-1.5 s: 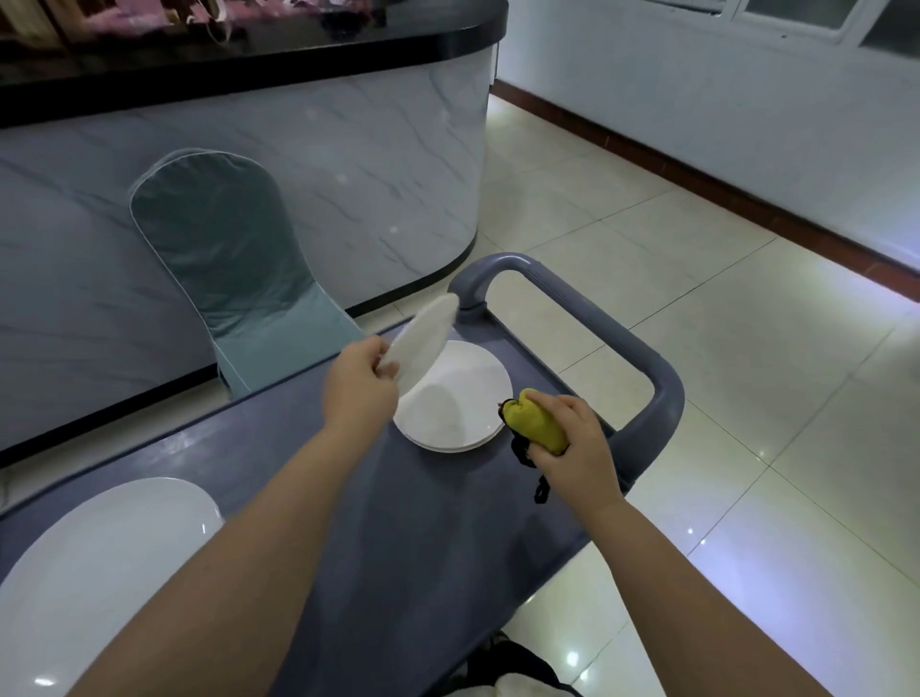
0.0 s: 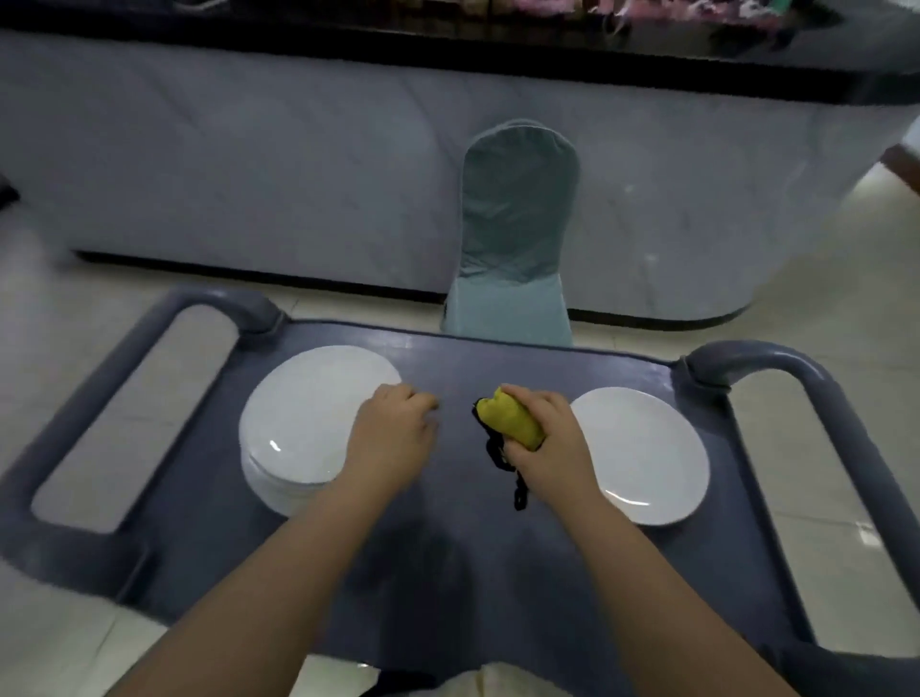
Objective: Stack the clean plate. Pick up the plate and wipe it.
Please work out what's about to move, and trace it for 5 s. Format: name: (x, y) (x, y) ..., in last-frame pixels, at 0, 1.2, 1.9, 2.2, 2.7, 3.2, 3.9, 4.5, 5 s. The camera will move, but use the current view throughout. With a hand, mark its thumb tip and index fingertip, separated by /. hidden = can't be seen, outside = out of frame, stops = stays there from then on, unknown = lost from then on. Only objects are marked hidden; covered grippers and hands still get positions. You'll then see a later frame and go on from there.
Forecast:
yellow cloth with black trim: (507, 423) (416, 445) (415, 444) (425, 421) (335, 434) (398, 430) (529, 401) (461, 475) (557, 460)
white plate: (319, 412) (314, 429) (263, 425) (235, 410) (346, 416) (405, 399) (455, 436) (464, 403) (471, 434)
left hand: (431, 418)/(429, 414) (258, 475)/(245, 502) (212, 422)/(207, 426) (167, 432)/(148, 402) (318, 476)/(303, 414) (371, 449)/(375, 389) (417, 472)/(436, 408) (417, 440)/(440, 384) (427, 463)/(452, 406)
right hand: (508, 442)/(502, 387) (422, 462)/(399, 412) (420, 461)/(400, 412) (428, 437)/(417, 384) (346, 468)/(325, 410) (403, 471)/(389, 409) (520, 419)/(540, 367) (463, 508)/(461, 446) (560, 492)/(562, 427)

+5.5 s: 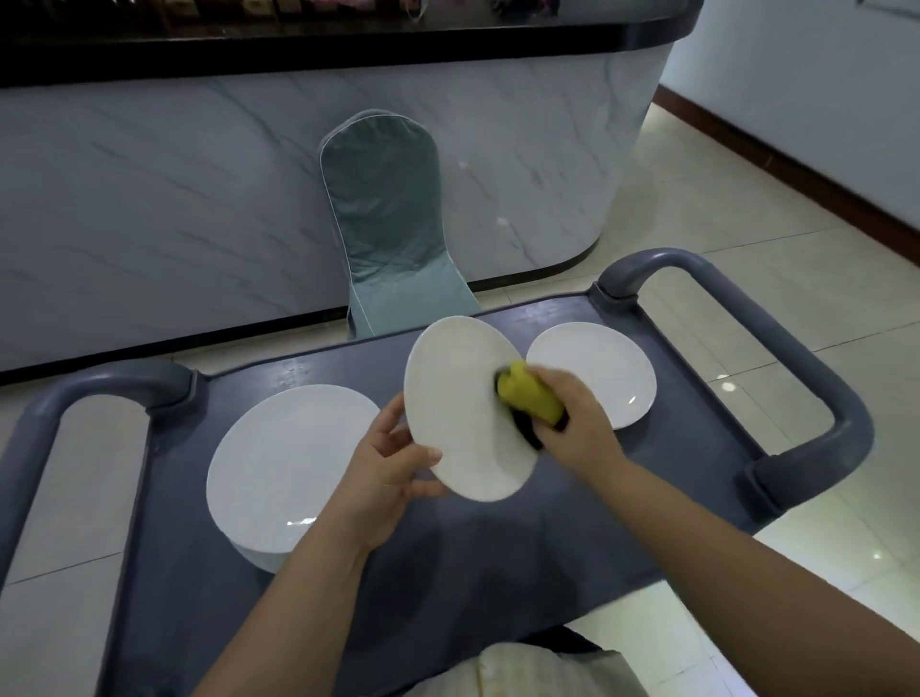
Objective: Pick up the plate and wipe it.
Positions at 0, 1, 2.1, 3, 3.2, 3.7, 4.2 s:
yellow cloth with black trim: (529, 397) (579, 354) (526, 324) (503, 355) (563, 344) (572, 356) (553, 345)
white plate: (471, 408) (493, 414) (476, 389) (454, 408) (449, 379) (467, 378) (495, 392)
left hand: (442, 460)/(434, 394) (437, 428)/(451, 380) (467, 330)/(446, 348) (439, 359)/(433, 369) (365, 339)/(366, 356) (436, 329)/(423, 313) (503, 324)/(477, 338)
right hand: (536, 420)/(527, 364) (589, 381)/(581, 326) (495, 364)/(496, 283) (475, 382)/(475, 320) (518, 357)/(541, 315) (532, 353)/(549, 338) (527, 349)/(529, 321)

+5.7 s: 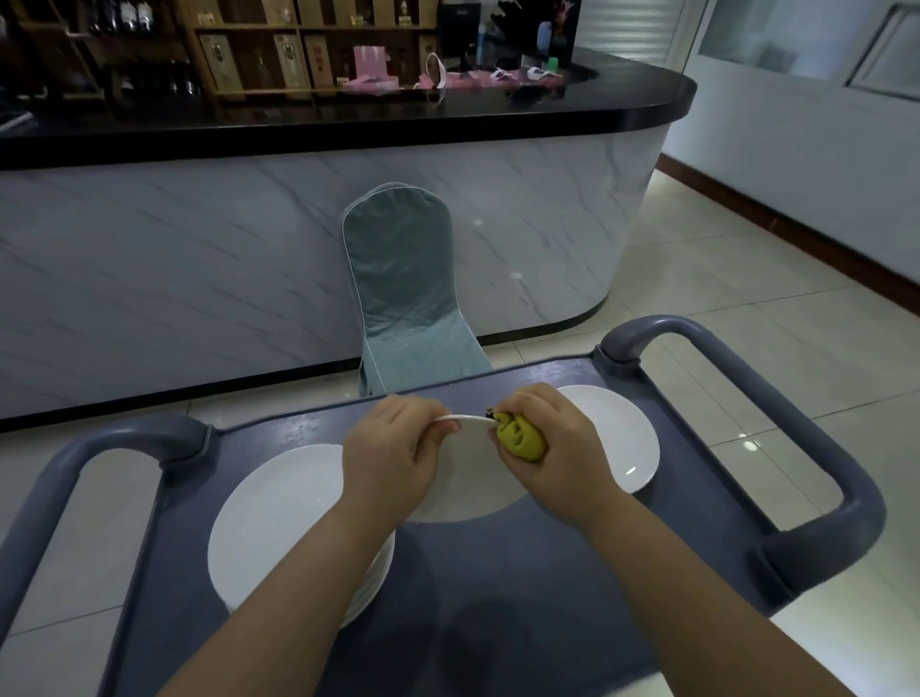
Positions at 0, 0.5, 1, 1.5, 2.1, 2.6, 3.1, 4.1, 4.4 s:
yellow cloth with black trim: (520, 435) (527, 443) (569, 406) (559, 404) (580, 408) (568, 368) (553, 435) (501, 444) (437, 484)
white plate: (463, 469) (480, 468) (470, 430) (458, 411) (476, 417) (484, 391) (464, 431) (447, 460) (420, 460)
left hand: (440, 411)/(438, 418) (480, 430)/(482, 431) (418, 383)/(413, 400) (399, 370)/(396, 382) (410, 391)/(410, 392) (422, 422)/(438, 409) (409, 458)/(419, 450) (414, 509)/(406, 481) (384, 507)/(377, 484)
right hand: (494, 429)/(500, 410) (503, 438)/(506, 414) (531, 407)/(546, 379) (520, 404)/(543, 378) (546, 400)/(560, 393) (546, 367)/(549, 348) (531, 450)/(525, 415) (500, 468)/(492, 415) (439, 518)/(421, 466)

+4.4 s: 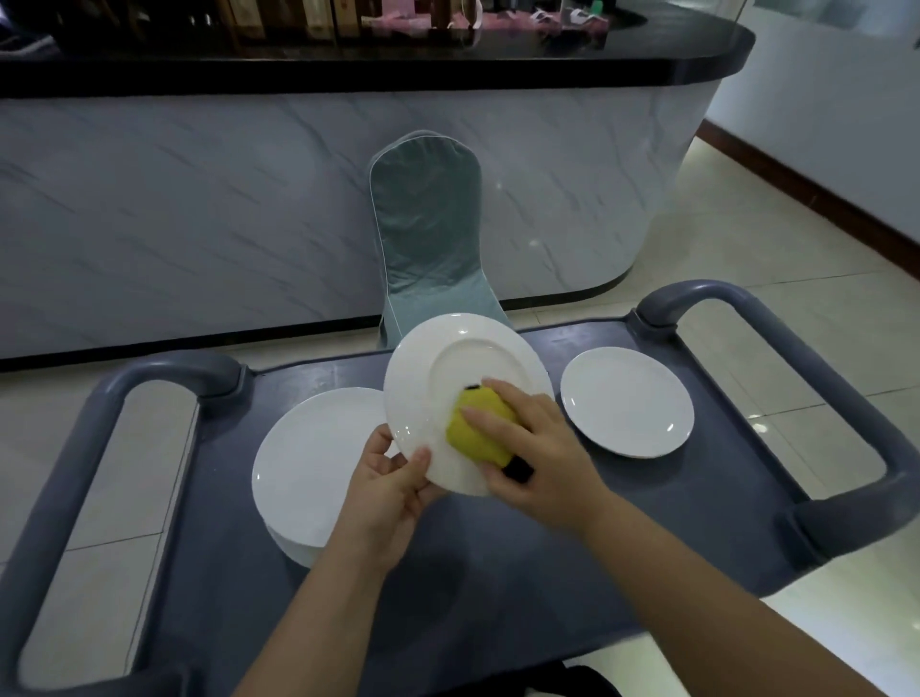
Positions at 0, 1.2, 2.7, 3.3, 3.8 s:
yellow cloth with black trim: (484, 427) (434, 423) (574, 428) (496, 342) (572, 313)
white plate: (467, 402) (484, 464) (500, 382) (505, 380) (547, 370)
left hand: (430, 445)/(423, 423) (461, 485)/(445, 448) (476, 421)/(475, 397) (494, 413)/(482, 385) (537, 416)/(524, 385)
right hand: (484, 460)/(469, 408) (438, 459)/(405, 408) (560, 450)/(564, 398) (496, 363)/(486, 316) (561, 329)/(571, 277)

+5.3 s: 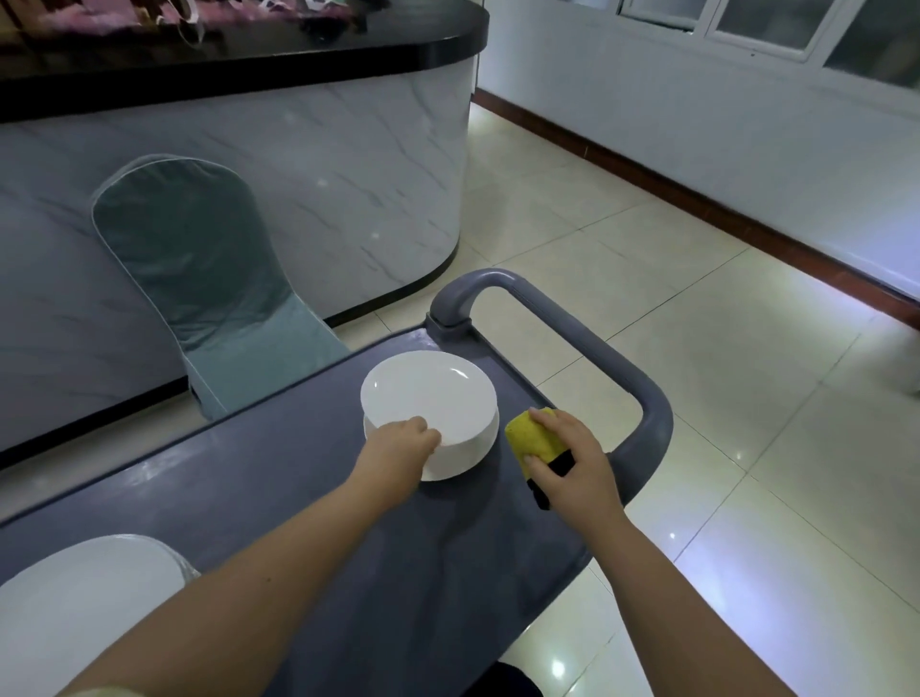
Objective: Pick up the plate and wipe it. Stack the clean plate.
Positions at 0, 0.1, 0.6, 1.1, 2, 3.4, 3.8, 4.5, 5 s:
yellow cloth with black trim: (536, 443) (531, 445) (390, 488) (266, 630) (285, 648) (170, 494) (224, 460) (254, 522) (320, 522)
white plate: (428, 398) (430, 408) (431, 425) stops
white plate: (79, 632) (79, 632) (79, 632) (84, 642) (77, 654) (225, 509) (256, 490) (330, 475) (292, 463)
left hand: (386, 495)/(411, 469) (395, 508)/(417, 485) (301, 495)/(296, 484) outside outside (123, 656)/(84, 580) (153, 637)/(143, 540) (245, 586)/(235, 517) (216, 576)/(196, 503)
right hand: (526, 459)/(529, 411) (519, 460)/(522, 412) (399, 514)/(369, 470) (288, 639)/(231, 638) (272, 657)/(250, 607) (167, 534)/(162, 453) (226, 492)/(217, 425) (263, 549)/(235, 491) (333, 546)/(300, 496)

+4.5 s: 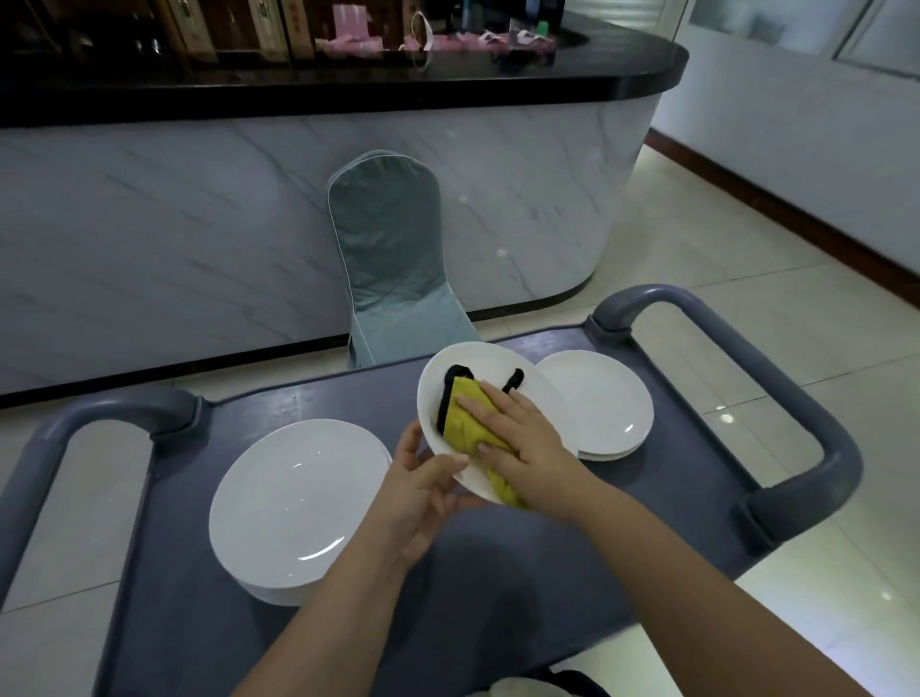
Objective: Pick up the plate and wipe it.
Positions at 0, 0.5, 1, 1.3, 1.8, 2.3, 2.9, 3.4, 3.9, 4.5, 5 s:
yellow cloth with black trim: (473, 421) (517, 440) (472, 350) (557, 363) (534, 337) (583, 342) (504, 372) (537, 364) (580, 325) (593, 343) (614, 315)
white plate: (496, 423) (471, 403) (498, 398) (528, 428) (520, 394) (516, 427) (482, 416) (515, 390) (512, 331) (524, 337) (545, 326)
left hand: (469, 461)/(455, 415) (451, 446)/(434, 394) (478, 456)/(462, 392) (496, 487)/(486, 416) (501, 455)/(485, 391) (460, 397)/(462, 375) (477, 359)/(458, 369) (463, 352)/(460, 353) (432, 283)/(444, 311) (433, 290)/(445, 318) (476, 266)/(480, 283)
right hand: (480, 441)/(460, 395) (523, 462)/(506, 415) (468, 377)/(460, 327) (554, 376)/(556, 331) (526, 363)/(525, 317) (583, 335)/(597, 295) (486, 392)/(484, 332) (514, 373)/(520, 339) (553, 317)/(569, 283) (571, 327)/(587, 295) (583, 304)/(606, 268)

